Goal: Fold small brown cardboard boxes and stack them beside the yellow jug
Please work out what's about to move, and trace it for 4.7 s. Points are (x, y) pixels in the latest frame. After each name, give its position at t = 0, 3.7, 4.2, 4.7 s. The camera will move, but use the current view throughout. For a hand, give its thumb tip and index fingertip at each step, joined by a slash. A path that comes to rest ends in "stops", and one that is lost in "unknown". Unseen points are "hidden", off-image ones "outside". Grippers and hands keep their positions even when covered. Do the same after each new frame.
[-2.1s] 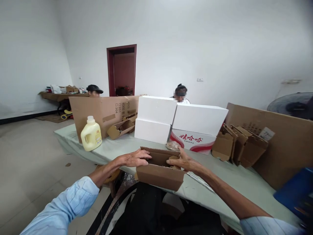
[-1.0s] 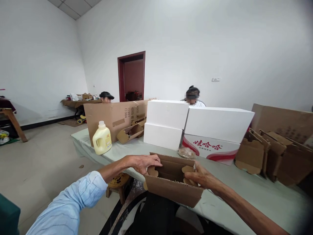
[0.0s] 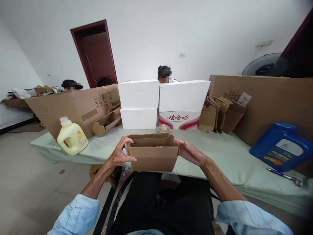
small brown cardboard box: (106, 124) (106, 124) (109, 122) (113, 136)
left hand: (137, 159)/(132, 144) (118, 142)/(116, 137) (103, 129)/(107, 129) (108, 146)/(111, 148)

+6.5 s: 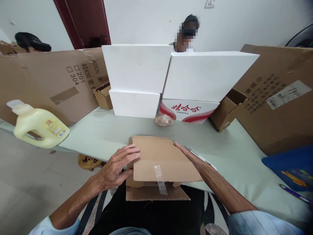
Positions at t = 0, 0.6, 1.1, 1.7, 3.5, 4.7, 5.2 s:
small brown cardboard box: (160, 166) (149, 162) (152, 161) (142, 158) hidden (145, 145) (147, 144)
left hand: (132, 168)/(141, 155) (127, 151)/(143, 144) (135, 151)/(145, 152) (130, 143)/(137, 143) unknown
right hand: (174, 141)/(167, 151) (149, 157)/(147, 154) (158, 131)/(159, 138) (170, 117)/(169, 119) (182, 129)/(180, 122) (166, 158)/(174, 135) (173, 164)/(174, 165)

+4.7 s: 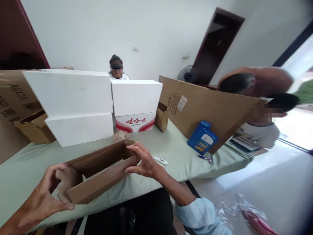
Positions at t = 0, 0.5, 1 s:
small brown cardboard box: (98, 171) (101, 167) (180, 130)
right hand: (122, 173)/(125, 149) (132, 175)/(133, 176) (194, 160)/(197, 175)

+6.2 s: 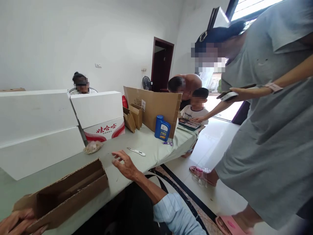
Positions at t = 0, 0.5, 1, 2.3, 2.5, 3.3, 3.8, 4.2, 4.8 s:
small brown cardboard box: hidden (70, 196) (74, 192) (82, 175) (85, 180) (67, 191) (66, 195) (61, 202) (62, 201)
white utility knife: (137, 151) (137, 151) (137, 151) (137, 151) (137, 151) (137, 151) (131, 150) (133, 151) (93, 181)
right hand: (111, 161)/(111, 154) (99, 179)/(99, 164) (101, 181)/(99, 169) unknown

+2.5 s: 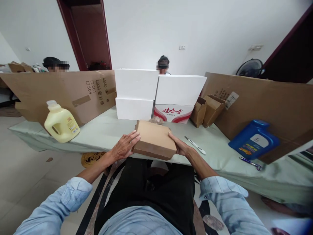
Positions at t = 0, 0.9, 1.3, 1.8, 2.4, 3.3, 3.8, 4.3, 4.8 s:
small brown cardboard box: (154, 140) (147, 138) (147, 139) (143, 142) stops
white utility knife: (195, 145) (195, 145) (192, 143) (194, 146) (171, 140) (153, 140) (151, 139) (148, 138) (179, 128)
left hand: (132, 151)/(140, 137) (133, 146)/(134, 129) (134, 149)/(137, 136) (130, 148)/(132, 138) (131, 154)/(133, 141) stops
right hand: (168, 132)/(162, 139) (174, 135)/(173, 139) (191, 147)/(191, 148) (193, 148)/(197, 149) (172, 141)/(171, 143) (160, 139)/(160, 142) (155, 138)/(158, 140) (154, 136)/(156, 139) (180, 132)/(179, 131)

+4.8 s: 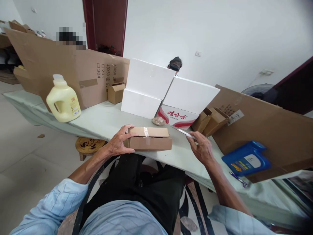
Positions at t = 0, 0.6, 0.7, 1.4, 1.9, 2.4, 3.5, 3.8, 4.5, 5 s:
white utility knife: (186, 134) (192, 155) stops
left hand: (133, 150)/(139, 136) (132, 149)/(141, 132) (131, 149)/(141, 132) (145, 142)/(147, 138) (146, 137)/(148, 140) (146, 138)/(146, 141) (149, 131)/(145, 132) (147, 131)/(145, 132) (145, 131)/(145, 132) (147, 136)/(146, 136)
right hand: (186, 138)/(184, 137) (163, 145)/(165, 138) (155, 147)/(157, 138) (154, 143)/(155, 138) (155, 142)/(154, 138) (155, 141)/(154, 137) (155, 142)/(154, 137) (155, 142)/(154, 138) (155, 143)/(154, 138) (155, 143)/(155, 144)

